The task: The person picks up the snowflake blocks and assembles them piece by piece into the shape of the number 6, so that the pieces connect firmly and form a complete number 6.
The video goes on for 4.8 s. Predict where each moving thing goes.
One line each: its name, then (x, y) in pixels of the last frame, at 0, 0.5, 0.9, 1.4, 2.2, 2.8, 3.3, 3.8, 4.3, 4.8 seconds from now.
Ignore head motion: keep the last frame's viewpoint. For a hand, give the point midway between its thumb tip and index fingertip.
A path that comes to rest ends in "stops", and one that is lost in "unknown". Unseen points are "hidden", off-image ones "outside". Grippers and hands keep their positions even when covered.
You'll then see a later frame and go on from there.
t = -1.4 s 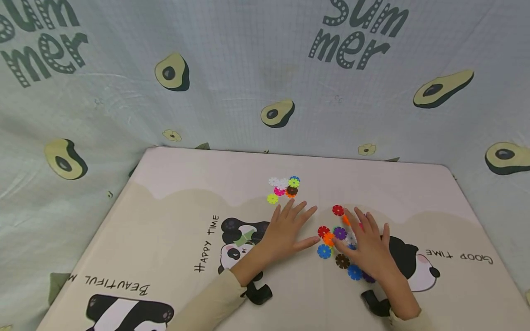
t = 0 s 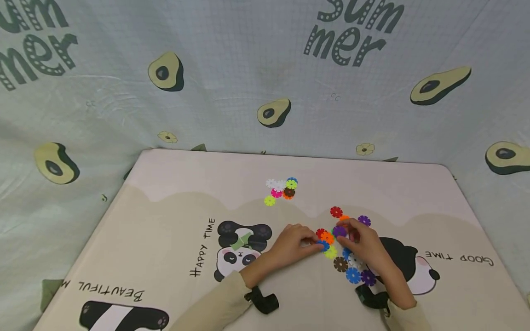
blue snowflake block: (324, 246) (318, 235) stops
purple snowflake block: (339, 232) (336, 232) (329, 230) (329, 228) (328, 230) (325, 230) stops
left hand: (318, 247) (313, 238) (312, 237) (312, 238) (312, 241) (312, 240) stops
right hand: (334, 232) (333, 232) (327, 230) (326, 230) (325, 233) (321, 232) (324, 230) (325, 238) (324, 240) (328, 230)

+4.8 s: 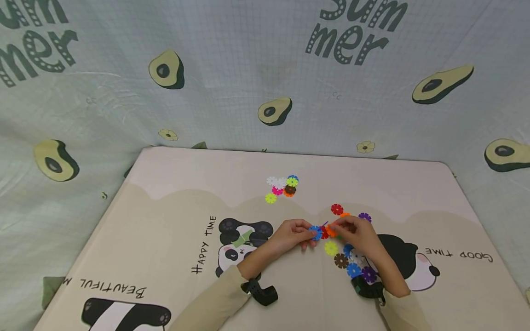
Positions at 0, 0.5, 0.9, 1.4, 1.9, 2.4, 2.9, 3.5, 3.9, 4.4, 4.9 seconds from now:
blue snowflake block: (316, 233) (316, 234) (316, 234) (315, 235) (314, 234) (311, 243) (310, 249) stops
purple snowflake block: (324, 225) (324, 227) (324, 227) (321, 228) (320, 228) (315, 236) (314, 240) stops
orange snowflake block: (331, 230) (334, 221) (332, 220) (327, 221) (326, 222) (321, 229) (320, 232) (316, 229) stops
right hand: (328, 228) (331, 220) (330, 219) (325, 220) (323, 222) (318, 229) (319, 229) (319, 234) (320, 232) stops

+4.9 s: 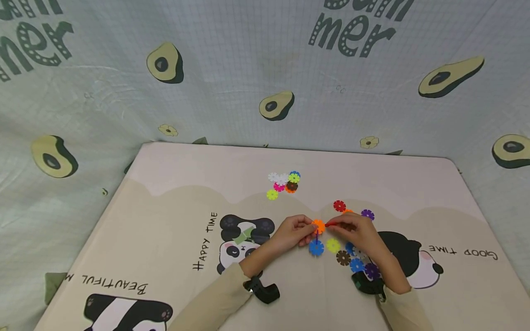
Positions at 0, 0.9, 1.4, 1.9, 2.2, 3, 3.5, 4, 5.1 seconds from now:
blue snowflake block: (316, 247) (319, 248) (316, 251) (313, 253) (313, 253) (318, 256) (311, 259) stops
purple snowflake block: (316, 238) (319, 238) (317, 242) (316, 243) (316, 243) (318, 246) stops
orange snowflake block: (318, 227) (318, 227) (319, 230) (318, 232) (318, 233) (319, 235) stops
red snowflake block: (331, 223) (330, 223) (329, 224) (327, 227) (327, 227) (325, 228) (320, 229) (319, 227) (323, 230)
yellow snowflake block: (333, 246) (333, 246) (333, 246) (333, 246) (333, 246) (333, 246) (333, 246) (333, 245) (336, 221)
right hand: (326, 227) (327, 226) (326, 225) (324, 228) (324, 228) (321, 229) (321, 231) (328, 247) (334, 221)

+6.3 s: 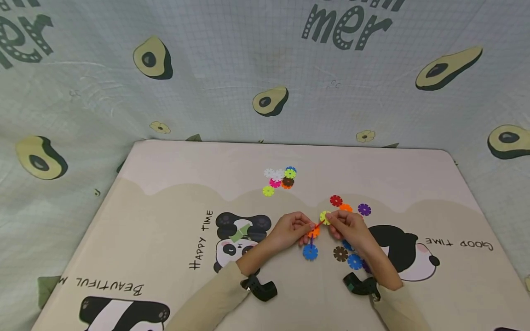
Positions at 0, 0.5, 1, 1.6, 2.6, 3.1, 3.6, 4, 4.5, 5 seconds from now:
blue snowflake block: (310, 252) (315, 262) (314, 267) (319, 267) (318, 267) (318, 267) (317, 270) stops
purple snowflake block: (311, 243) (313, 252) (311, 257) (314, 257) (314, 257) (314, 257) (312, 260) stops
orange snowflake block: (314, 232) (311, 240) (308, 245) (309, 246) (309, 245) (309, 245) (307, 248) stops
red snowflake block: (318, 225) (315, 231) (312, 236) (313, 236) (312, 235) (313, 236) (312, 238) stops
yellow snowflake block: (325, 218) (321, 223) (317, 227) (316, 226) (316, 226) (316, 226) (317, 229) stops
orange snowflake block: (345, 209) (345, 209) (345, 209) (346, 211) (343, 213) (329, 222) (326, 224) (324, 226) stops
right hand: (323, 220) (318, 224) (317, 228) (337, 209) (339, 215) (325, 225) (322, 226) (319, 228) stops

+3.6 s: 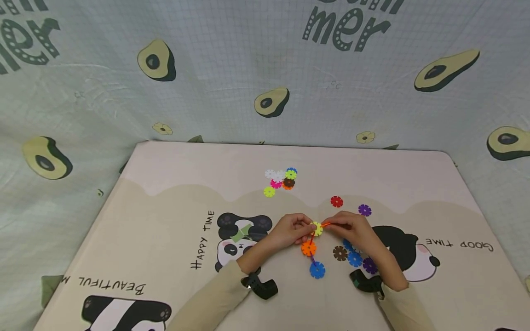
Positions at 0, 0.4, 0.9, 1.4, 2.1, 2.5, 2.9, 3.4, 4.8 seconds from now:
right hand: (322, 226) (320, 228) (320, 229) (319, 230) (318, 229) (317, 231) (319, 229) (332, 223) (328, 217)

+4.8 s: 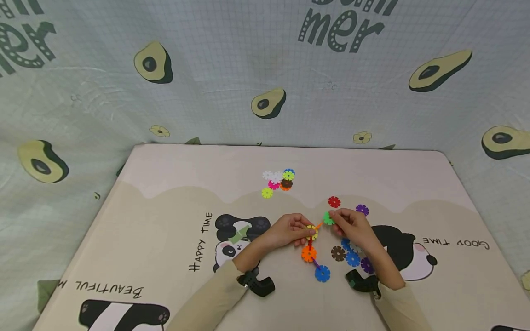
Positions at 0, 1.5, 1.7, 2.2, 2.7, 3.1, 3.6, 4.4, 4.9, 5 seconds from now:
blue snowflake block: (322, 273) (308, 270) (308, 270) (310, 268) (314, 278) (318, 284) (320, 281) stops
purple snowflake block: (316, 264) (305, 259) (305, 259) (306, 258) (310, 268) (311, 275) stops
orange snowflake block: (309, 254) (301, 248) (301, 248) (301, 247) (303, 258) (303, 264) stops
red snowflake block: (310, 244) (305, 240) (305, 239) (305, 238) (305, 247) (304, 253) stops
yellow snowflake block: (311, 234) (311, 230) (311, 230) (310, 229) (306, 237) (304, 242) stops
orange snowflake block: (318, 226) (318, 226) (318, 225) (317, 224) (312, 230) (312, 235) stops
green snowflake block: (329, 218) (327, 222) (326, 221) (324, 221) (320, 224) (318, 230) (316, 226) stops
right hand: (326, 217) (325, 225) (325, 224) (323, 223) (318, 227) (316, 231) (337, 220) (345, 229) (343, 226) (341, 226)

